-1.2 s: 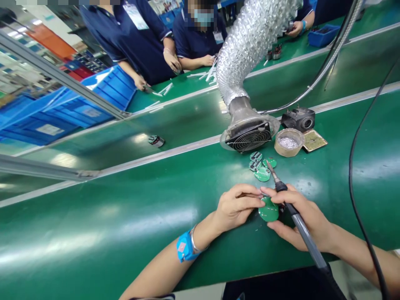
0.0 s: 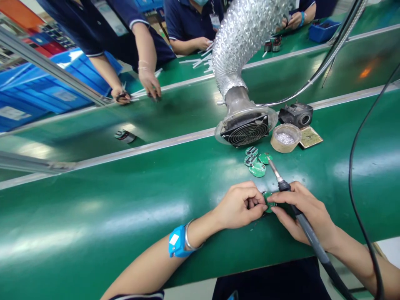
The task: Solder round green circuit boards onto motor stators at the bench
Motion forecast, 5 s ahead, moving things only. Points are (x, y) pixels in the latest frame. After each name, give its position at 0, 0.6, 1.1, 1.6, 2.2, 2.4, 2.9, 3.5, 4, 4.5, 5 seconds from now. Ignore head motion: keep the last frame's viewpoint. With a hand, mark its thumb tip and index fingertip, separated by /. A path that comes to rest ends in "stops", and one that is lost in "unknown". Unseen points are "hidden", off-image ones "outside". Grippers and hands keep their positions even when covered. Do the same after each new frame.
soldering iron: (298, 213) (322, 239) (317, 250) (317, 220) (294, 218) (299, 217) (299, 227) (326, 254) (326, 256) (321, 224) (294, 215)
left hand: (265, 208)/(264, 209) (263, 208)/(263, 210) (262, 207)/(263, 210) (262, 207)/(263, 210) (265, 213)/(260, 210) (269, 213)/(265, 212) (263, 212)/(267, 214) (265, 210)/(268, 213) (265, 210)/(267, 213) (265, 211)/(267, 213) (269, 215)/(267, 215)
right hand: (278, 206)/(271, 200) (309, 231)/(293, 213) (309, 241)/(293, 230) (299, 221)/(287, 208) (277, 211)/(270, 202) (276, 209)/(272, 204) (287, 214)/(274, 210) (316, 244)/(300, 236) (315, 245)/(299, 235) (299, 215)/(290, 203) (280, 209)/(269, 202)

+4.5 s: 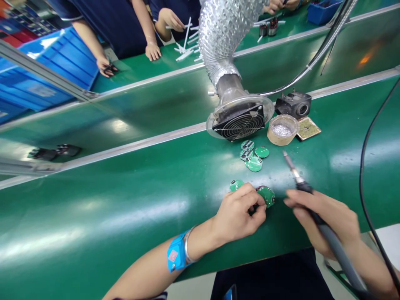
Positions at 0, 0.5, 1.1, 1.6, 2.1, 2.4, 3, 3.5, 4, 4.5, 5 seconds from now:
soldering iron: (319, 219) (291, 210) (285, 202) (292, 207) (316, 217) (315, 220) (318, 171) (290, 201) (285, 203) (287, 196) (276, 212)
left hand: (261, 206)/(263, 209) (266, 210)/(263, 210) (264, 201)/(257, 203) (254, 197)/(254, 198) (253, 199)/(255, 200) (253, 198)/(254, 200) (253, 198)/(253, 199) (257, 203)/(256, 196) (257, 202)/(254, 195) (258, 209)/(262, 194) (263, 205)/(267, 185)
right hand: (296, 210)/(287, 199) (277, 204)/(266, 197) (269, 193)/(257, 185) (278, 197)/(263, 184) (296, 215)/(282, 211) (296, 215)/(280, 212) (297, 165)/(292, 154) (267, 190)/(260, 192) (271, 198)/(260, 195) (267, 199)/(262, 188) (265, 206)/(265, 191)

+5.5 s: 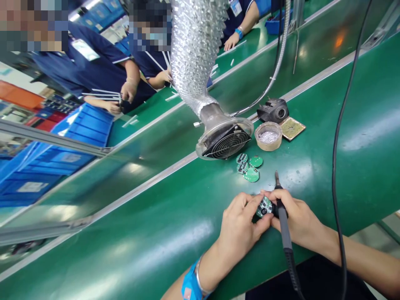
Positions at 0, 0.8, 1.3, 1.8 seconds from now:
soldering iron: (283, 220) (279, 224) (291, 216) (300, 202)
left hand: (267, 214)/(263, 196) (272, 218)/(264, 198) (277, 229)/(261, 189) (260, 207)/(260, 202)
right hand: (273, 213)/(268, 201) (276, 216)/(264, 197) (273, 214)/(269, 193) (278, 212)/(281, 191)

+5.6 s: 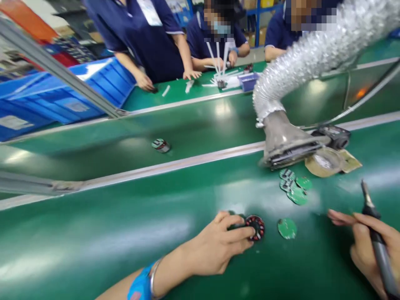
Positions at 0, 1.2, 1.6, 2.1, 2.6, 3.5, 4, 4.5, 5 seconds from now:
soldering iron: (377, 240) (343, 258) (343, 254) (373, 255) (361, 251) (372, 249) (353, 246) (381, 267) (366, 262)
black motor stator with copper coils: (254, 227) (318, 244) (319, 242) (331, 237) (325, 235) (326, 233) (323, 234) (328, 237) (324, 236)
round green circuit board: hidden (295, 229) (293, 229) (282, 223) (333, 234) (327, 233) (325, 234) (330, 235) (326, 233)
left hand: (242, 249)/(256, 248) (307, 242)/(291, 252) (307, 252)/(291, 259) (292, 227)/(278, 225) (298, 223)/(300, 216) (321, 237)/(315, 234) (316, 235)/(316, 237) (316, 236)/(320, 242) (315, 236)/(318, 241)
right hand: (350, 223)/(349, 219) (322, 254)/(314, 229) (324, 253)/(318, 232) (332, 251)/(341, 228) (339, 246)/(328, 231) (339, 235)/(338, 227) (332, 232)/(325, 230) (353, 255)/(344, 241) (337, 245)/(334, 235)

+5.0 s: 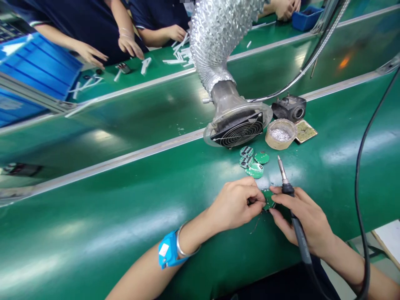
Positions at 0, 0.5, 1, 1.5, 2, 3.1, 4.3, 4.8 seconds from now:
soldering iron: (295, 218) (297, 221) (297, 220) (306, 221) (333, 258) (339, 262) (307, 221) (296, 223)
left hand: (261, 204)/(264, 207) (261, 203)/(260, 205) (260, 204)/(260, 204) (261, 204)/(264, 206) (261, 206)/(263, 208) (263, 204)/(264, 207) (260, 221)/(263, 220) (267, 212)/(265, 214)
right hand: (278, 208)/(270, 200) (278, 209)/(272, 200) (277, 210)/(272, 199) (287, 210)/(277, 199) (320, 247)/(303, 227) (329, 249)/(314, 240) (287, 215)/(284, 211) (280, 210)/(274, 215)

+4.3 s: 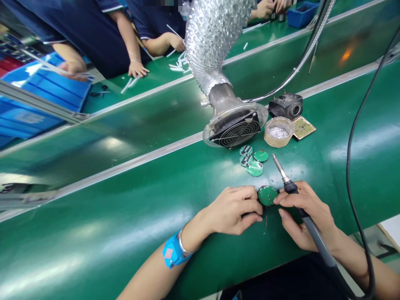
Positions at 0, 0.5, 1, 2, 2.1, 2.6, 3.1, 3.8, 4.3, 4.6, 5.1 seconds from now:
soldering iron: (304, 214) (293, 217) (325, 227) (331, 250) (334, 250) (304, 213) (299, 205) (289, 207) (326, 222) (324, 225) (325, 236)
left hand: (260, 217)/(263, 215) (266, 207)/(264, 210) (263, 204)/(265, 206) (263, 204)/(266, 206) (263, 204)/(266, 205) (261, 206)/(265, 204) (272, 201)/(264, 203) (263, 197)/(259, 201) stops
right hand: (285, 210)/(281, 205) (278, 205)/(271, 209) (310, 219)/(300, 203) (318, 241)/(301, 232) (322, 240)/(306, 230) (284, 203)/(278, 201) (281, 199)/(273, 191) (273, 194)/(262, 191) (312, 219)/(298, 207) (311, 222)/(295, 212) (310, 223)/(293, 220)

